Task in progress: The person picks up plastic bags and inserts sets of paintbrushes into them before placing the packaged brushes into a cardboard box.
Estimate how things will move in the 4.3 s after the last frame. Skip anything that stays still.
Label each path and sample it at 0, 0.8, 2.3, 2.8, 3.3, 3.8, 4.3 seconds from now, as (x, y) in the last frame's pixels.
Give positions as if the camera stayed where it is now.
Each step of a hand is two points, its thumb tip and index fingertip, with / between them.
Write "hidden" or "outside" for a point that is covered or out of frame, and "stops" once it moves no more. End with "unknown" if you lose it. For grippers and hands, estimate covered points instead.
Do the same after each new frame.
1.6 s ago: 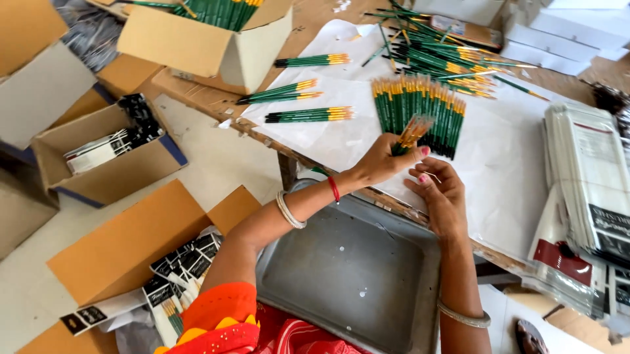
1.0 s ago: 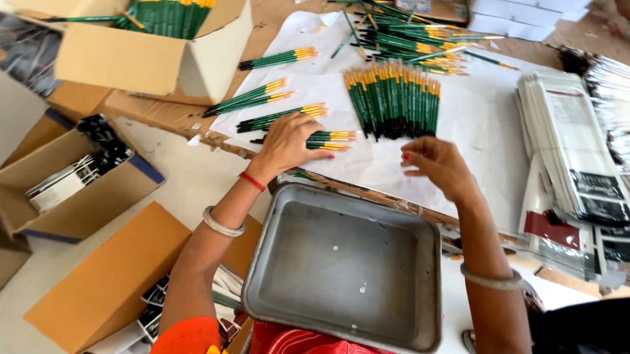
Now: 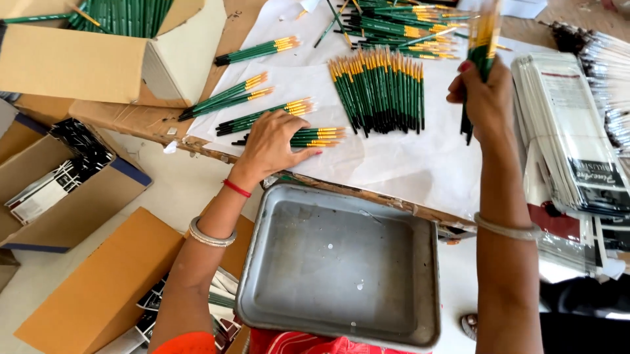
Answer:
bundle of green paintbrushes: (297, 138) (284, 130) stops
bundle of green paintbrushes: hidden hidden hidden hidden hidden (395, 134) (346, 151)
handful of green paintbrushes: (479, 64) (436, 136) (432, 134) (430, 136) (429, 137) (464, 138) (471, 142)
left hand: (319, 152)/(305, 128) (454, 136)/(447, 123) (437, 121)/(444, 112) (440, 129)/(442, 124) (442, 126)/(442, 125) (405, 141)/(400, 128) (364, 167)/(346, 140)
right hand: (464, 72)/(460, 77) (405, 164)/(396, 160) (399, 164)/(394, 158) (395, 167)/(391, 162) (396, 168)/(393, 162) (424, 153)/(412, 152) (451, 154)/(446, 151)

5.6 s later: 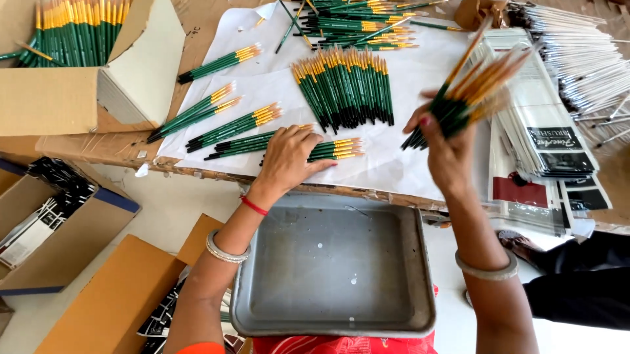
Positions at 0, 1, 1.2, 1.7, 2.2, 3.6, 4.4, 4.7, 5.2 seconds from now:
handful of green paintbrushes: (460, 106) (396, 134) (397, 135) (394, 136) (393, 134) (444, 127) (390, 133) stops
left hand: (335, 164)/(319, 139) (400, 129)/(396, 132) (401, 129)/(407, 120) (393, 121)/(397, 113) (394, 129)/(397, 116) (391, 159)/(384, 142) (409, 126)/(415, 119) (406, 128)/(413, 118) (391, 131)/(386, 128)
right hand: (421, 112)/(423, 98) (370, 170)/(365, 160) (371, 169)/(367, 156) (369, 170)/(362, 156) (370, 170)/(363, 155) (426, 145)/(410, 153) (372, 171)/(365, 163) stops

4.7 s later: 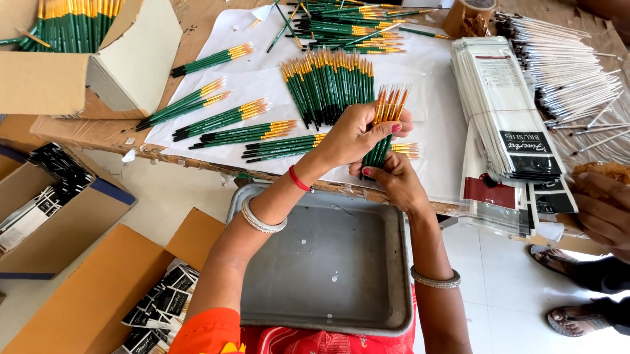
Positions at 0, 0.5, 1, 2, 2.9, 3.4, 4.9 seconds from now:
handful of green paintbrushes: (382, 133) (383, 129) (430, 125) (422, 123) (417, 119) (409, 125) (381, 132)
left hand: (398, 126)/(406, 117) (383, 128)/(379, 125) (324, 32)/(335, 26) (374, 102)/(365, 105) (382, 139)/(388, 133) (372, 140)/(381, 130) (384, 111)/(397, 113)
right hand: (364, 169)/(359, 165) (367, 166)/(358, 163) (388, 154)/(387, 146) (391, 153)/(387, 137) (393, 144)/(390, 128) (378, 151)/(376, 134) (360, 166)/(351, 157)

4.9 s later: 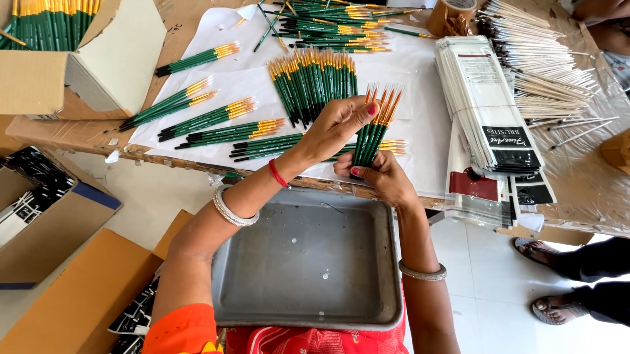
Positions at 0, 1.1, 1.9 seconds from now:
handful of green paintbrushes: (372, 136) (348, 152) (468, 170)
left hand: (376, 115)/(388, 116) (357, 114)/(352, 144) (253, 241)/(253, 230)
right hand: (352, 170)/(342, 162) (336, 218)/(368, 168) (441, 149)/(433, 175)

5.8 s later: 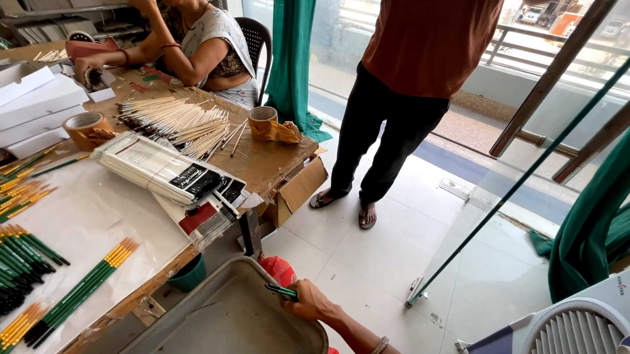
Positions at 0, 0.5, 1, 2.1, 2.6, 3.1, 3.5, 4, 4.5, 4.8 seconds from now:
handful of green paintbrushes: (285, 292) (284, 288) (281, 288) (283, 312) (288, 342) outside (295, 346) (283, 347) (210, 272) (174, 243)
right hand: (286, 305)/(292, 307) (278, 302)/(291, 302) (274, 298)/(278, 295) (265, 296)/(264, 290) outside outside (267, 329)/(264, 325) (254, 329)/(253, 325) (200, 262)/(196, 251) (183, 233)/(166, 221)

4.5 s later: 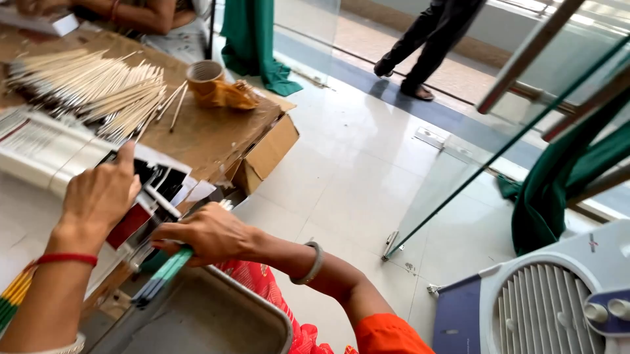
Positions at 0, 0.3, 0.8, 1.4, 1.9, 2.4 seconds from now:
handful of green paintbrushes: (177, 263) (125, 228) (124, 210) (220, 261) (199, 332) outside
printed plastic brush bag: (74, 162) (73, 152) (64, 138) (111, 313) outside outside
left hand: (133, 177)/(123, 149) (95, 167)/(121, 136) (101, 167)/(107, 156) outside outside outside
right hand: (163, 253)/(156, 240) (136, 216)/(110, 203) (136, 199)/(102, 181) (190, 297)/(192, 293) outside outside

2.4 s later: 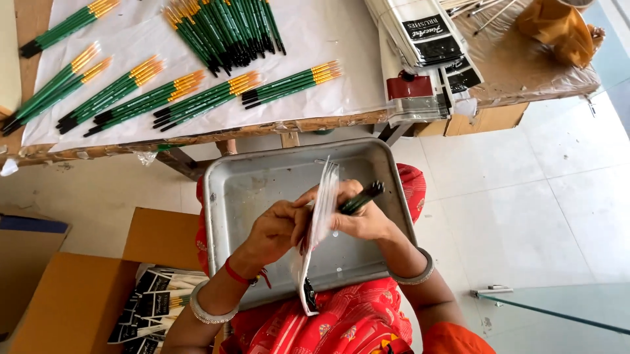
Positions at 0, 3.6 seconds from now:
printed plastic brush bag: (317, 231) (272, 172)
left hand: (302, 231)/(296, 237) (261, 210)/(257, 191)
right hand: (325, 225)/(308, 204) (312, 219)/(307, 201)

